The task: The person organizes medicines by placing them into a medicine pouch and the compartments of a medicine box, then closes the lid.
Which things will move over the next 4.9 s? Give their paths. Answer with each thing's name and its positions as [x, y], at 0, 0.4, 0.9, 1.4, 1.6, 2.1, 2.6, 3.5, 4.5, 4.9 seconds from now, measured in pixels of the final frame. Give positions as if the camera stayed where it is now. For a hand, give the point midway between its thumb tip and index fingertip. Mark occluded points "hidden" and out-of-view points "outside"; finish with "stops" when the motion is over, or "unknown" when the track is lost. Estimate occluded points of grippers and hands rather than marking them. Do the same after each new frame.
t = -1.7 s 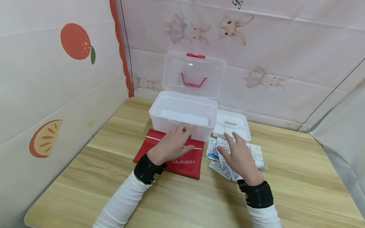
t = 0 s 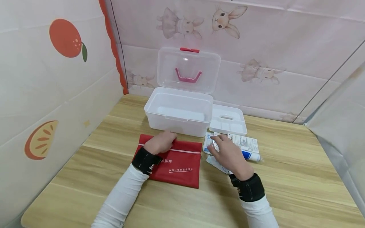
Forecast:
red zip pouch: [170, 161] [175, 159] [187, 158] [188, 160] [188, 161] [186, 157] [192, 145] [186, 135] stops
left hand: [172, 143] [180, 141] [184, 142] [185, 145] [186, 146] [189, 141] [189, 149] [167, 135] stops
right hand: [206, 143] [196, 147] [198, 148] [190, 152] [188, 155] [187, 157] [191, 146] [187, 153] [203, 140] [223, 137]

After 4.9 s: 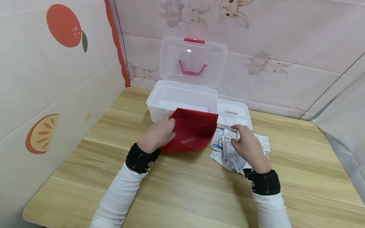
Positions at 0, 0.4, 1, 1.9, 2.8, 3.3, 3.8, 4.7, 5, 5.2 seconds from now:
blister pack of green capsules: [229, 147] [227, 142] [224, 143] [224, 143] [225, 136] [226, 128] [224, 126] [210, 132] stops
right hand: [229, 134] [225, 143] [221, 142] [224, 134] [229, 129] [232, 124] [232, 122] [217, 128] stops

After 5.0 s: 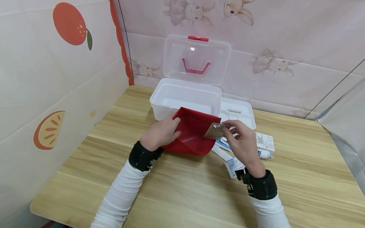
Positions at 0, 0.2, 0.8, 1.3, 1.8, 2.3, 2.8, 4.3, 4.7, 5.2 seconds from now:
blister pack of green capsules: [215, 131] [214, 132] [210, 135] [203, 134] [198, 135] [195, 138] [194, 145] [195, 143] stops
right hand: [220, 127] [219, 127] [211, 129] [205, 131] [198, 133] [194, 138] [192, 139] [228, 126] [237, 130] [227, 136]

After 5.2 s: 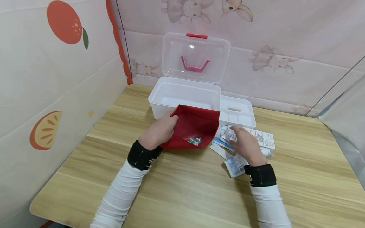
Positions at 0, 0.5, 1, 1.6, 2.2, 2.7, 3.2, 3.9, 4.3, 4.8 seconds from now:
small silver blister pack: [228, 134] [227, 135] [227, 136] [226, 134] [225, 131] [226, 129] [231, 124] [231, 119] [230, 118] [226, 118]
right hand: [227, 135] [226, 136] [225, 140] [224, 135] [226, 132] [228, 130] [235, 123] [237, 119] [235, 118] [231, 118]

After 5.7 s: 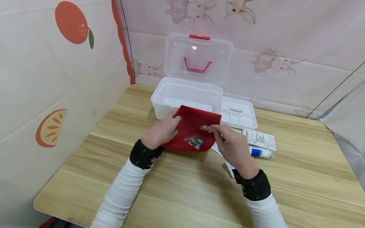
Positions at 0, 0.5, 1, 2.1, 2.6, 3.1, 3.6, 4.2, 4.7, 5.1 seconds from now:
small silver blister pack: [207, 129] [199, 140] stops
white and blue medicine bottle: [259, 153] [259, 153] [259, 153] [259, 153] [259, 153] [254, 150] [252, 145] [250, 125] [231, 121] [203, 133]
right hand: [209, 130] [207, 132] [211, 130] [228, 136] [249, 150] [248, 153] [247, 148] [246, 123] [226, 122] [200, 135]

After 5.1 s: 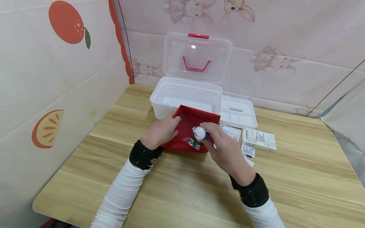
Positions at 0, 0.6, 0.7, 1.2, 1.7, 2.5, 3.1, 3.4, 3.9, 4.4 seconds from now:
right hand: [199, 135] [196, 136] [196, 136] [197, 137] [198, 136] [198, 136] [199, 136] [209, 137] [227, 146] [231, 162]

